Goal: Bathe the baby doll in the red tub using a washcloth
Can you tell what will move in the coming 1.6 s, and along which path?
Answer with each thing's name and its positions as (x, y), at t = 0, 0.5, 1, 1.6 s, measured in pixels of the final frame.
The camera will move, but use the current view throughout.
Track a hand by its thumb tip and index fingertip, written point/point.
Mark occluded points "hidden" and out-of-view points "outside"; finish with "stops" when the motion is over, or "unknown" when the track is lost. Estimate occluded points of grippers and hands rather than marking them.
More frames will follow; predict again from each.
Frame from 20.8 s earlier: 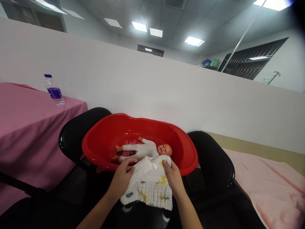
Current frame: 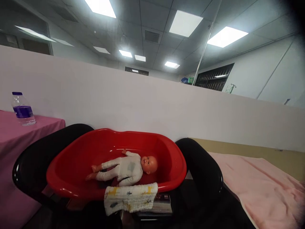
right hand: (159, 189)/(154, 189) outside outside outside

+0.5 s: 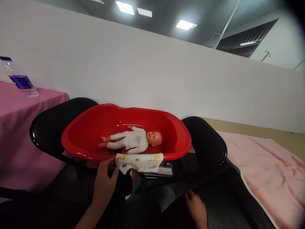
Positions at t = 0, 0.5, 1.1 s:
left hand: (117, 166)/(114, 160) (116, 168)/(116, 161) (113, 171)/(117, 169)

